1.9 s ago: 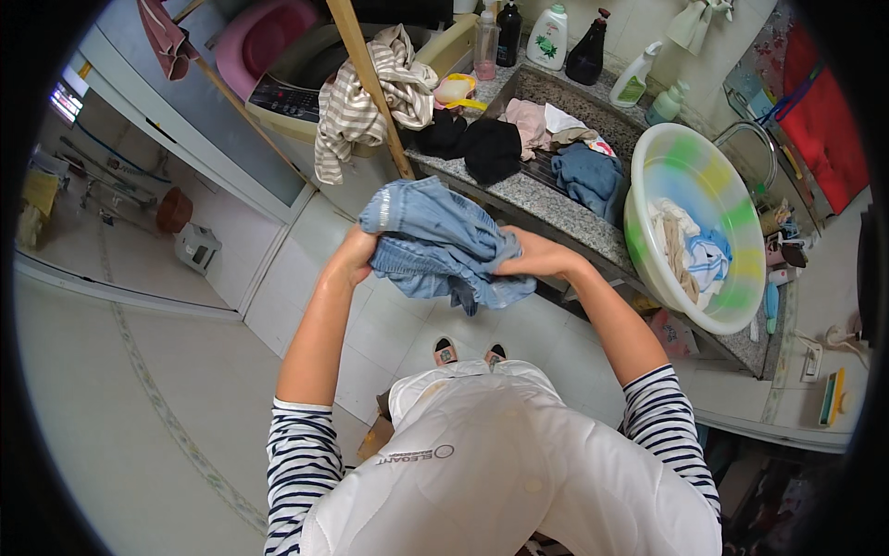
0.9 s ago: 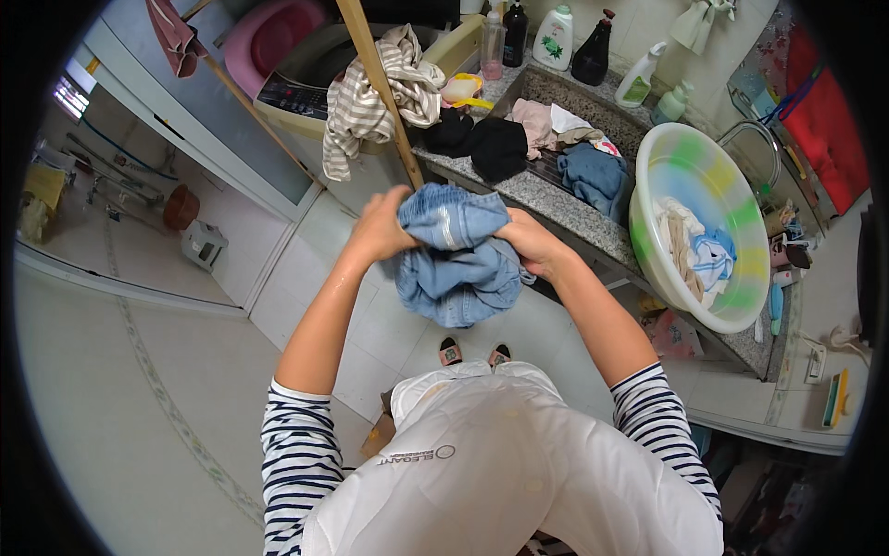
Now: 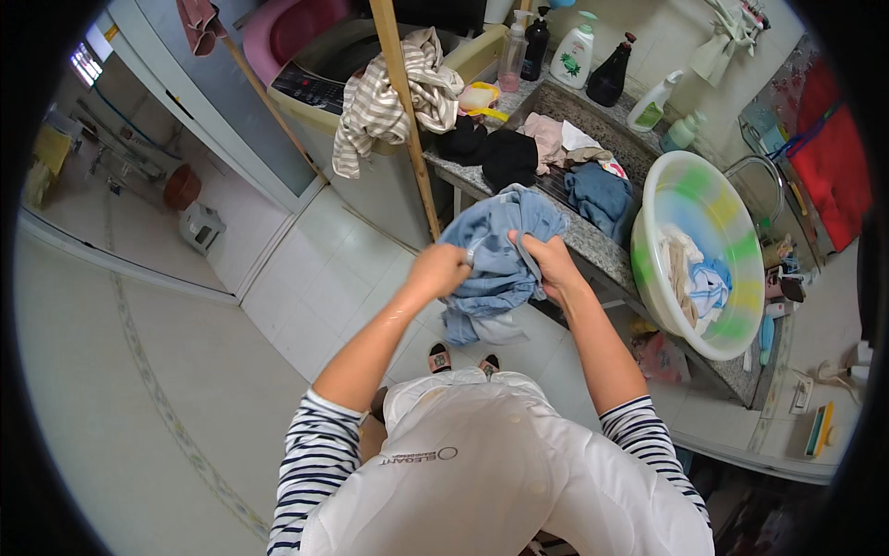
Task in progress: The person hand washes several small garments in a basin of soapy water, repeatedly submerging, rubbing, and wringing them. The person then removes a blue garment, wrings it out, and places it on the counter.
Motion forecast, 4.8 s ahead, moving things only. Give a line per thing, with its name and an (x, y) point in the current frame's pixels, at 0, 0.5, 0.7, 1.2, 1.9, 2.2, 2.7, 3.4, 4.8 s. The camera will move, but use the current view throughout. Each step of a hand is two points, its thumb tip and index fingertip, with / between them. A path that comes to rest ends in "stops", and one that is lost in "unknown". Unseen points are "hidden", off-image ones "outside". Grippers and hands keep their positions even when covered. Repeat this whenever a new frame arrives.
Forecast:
light blue denim pants: (497, 257) (474, 245) (468, 242) (463, 245) (472, 249) (468, 235) (451, 248) (462, 243) (411, 261)
left hand: (465, 272)/(463, 265) (456, 220)/(456, 195) (457, 233)/(456, 195) (430, 213)/(415, 205) (441, 253)/(438, 244) (443, 204)/(435, 198) (422, 171)/(428, 188) (402, 230)/(399, 211) (296, 262)/(296, 263)
right hand: (514, 235)/(507, 227) (498, 269)/(476, 236) (497, 277)/(460, 247) (497, 244)/(489, 223) (498, 261)/(485, 231) (478, 267)/(481, 242) (464, 270)/(463, 242) (504, 230)/(489, 227) (486, 268)/(486, 274)

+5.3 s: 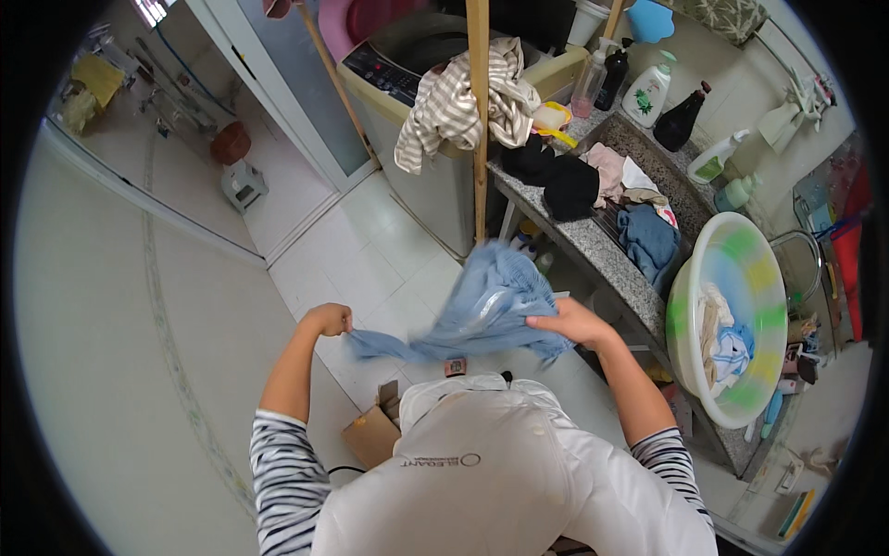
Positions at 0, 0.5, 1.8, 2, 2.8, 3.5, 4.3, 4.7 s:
light blue denim pants: (479, 309) (463, 290) (471, 301) (481, 303) (475, 269) (471, 257) (469, 278) (473, 265)
left hand: (340, 327)/(346, 326) (346, 341)/(347, 343) (471, 281)/(453, 230) (478, 254)/(478, 258) (444, 240)/(452, 224) (469, 222)/(481, 219) (432, 261)/(430, 252) (464, 269)/(466, 244)
right hand: (529, 320)/(523, 309) (503, 334)/(507, 320) (452, 260)/(466, 216) (478, 253)/(486, 205) (525, 224)/(538, 196) (491, 274)/(486, 271) (515, 241)/(523, 242) (507, 240)/(502, 228)

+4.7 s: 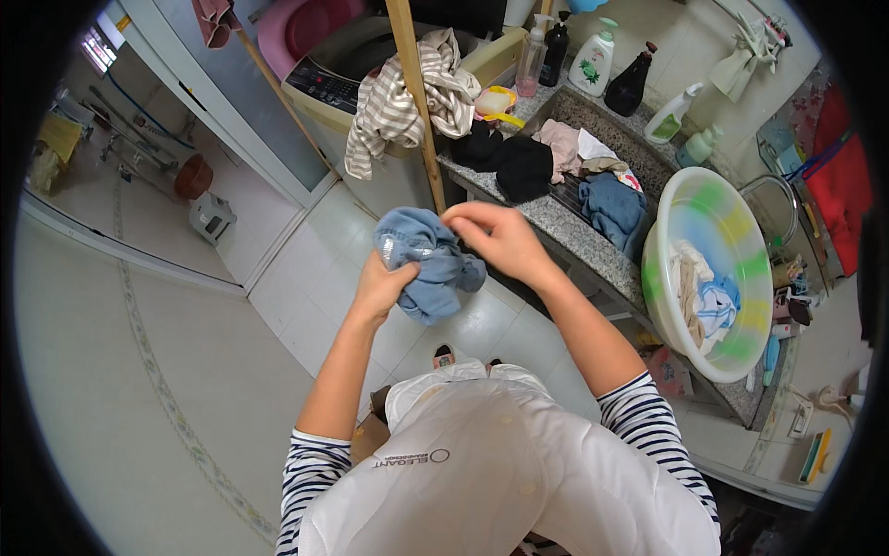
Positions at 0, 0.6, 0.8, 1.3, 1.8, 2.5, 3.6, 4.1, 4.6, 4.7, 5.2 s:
light blue denim pants: (428, 261) (435, 259) (443, 284) (453, 253) (452, 255) (435, 287) (458, 296) (453, 284) (445, 297) (443, 288) (450, 268)
left hand: (419, 267)/(418, 242) (403, 268)/(405, 238) (457, 270)/(433, 231) (469, 265)/(450, 234) (447, 253)/(447, 248) (434, 308)/(425, 265) (454, 283)/(465, 270) (424, 289)/(442, 260) (423, 296)/(430, 275) (424, 291)/(432, 270) (435, 309)/(431, 279)
right hand: (454, 230)/(448, 220) (454, 208)/(465, 212) (441, 229)/(453, 229) (469, 205)/(478, 212) (462, 267)/(463, 262) (461, 271)/(462, 264) (468, 273)/(464, 260) (486, 270)/(480, 252) (473, 257)/(474, 257) (459, 292)/(458, 286) (490, 214)/(489, 205)

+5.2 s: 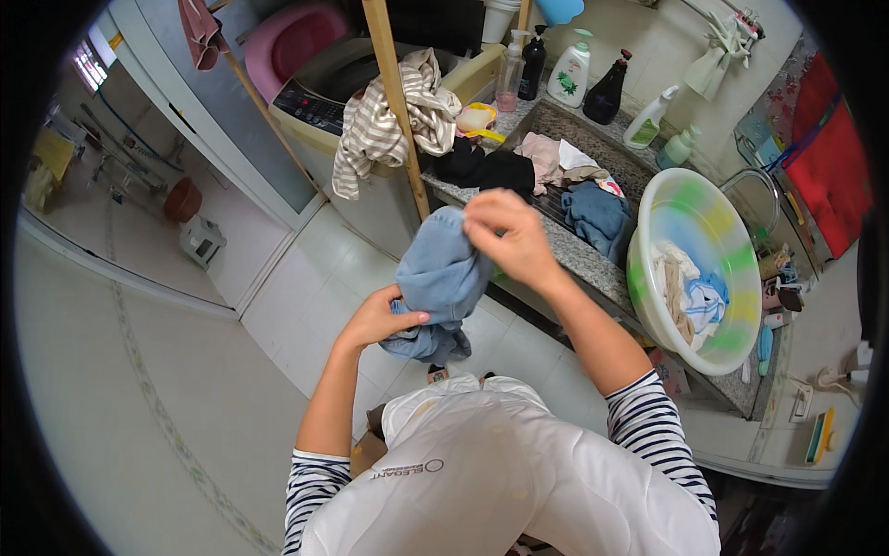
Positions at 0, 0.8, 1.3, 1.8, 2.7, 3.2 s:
left hand: (426, 322)/(421, 293) (436, 285)/(427, 280) (426, 269)/(438, 270) (411, 256)/(423, 248) (435, 255)/(441, 249) (401, 248)/(425, 244)
right hand: (474, 226)/(473, 217) (471, 210)/(469, 219) (466, 266)/(466, 253) (469, 258)/(470, 252) (447, 227)/(459, 223) (467, 262)/(476, 253)

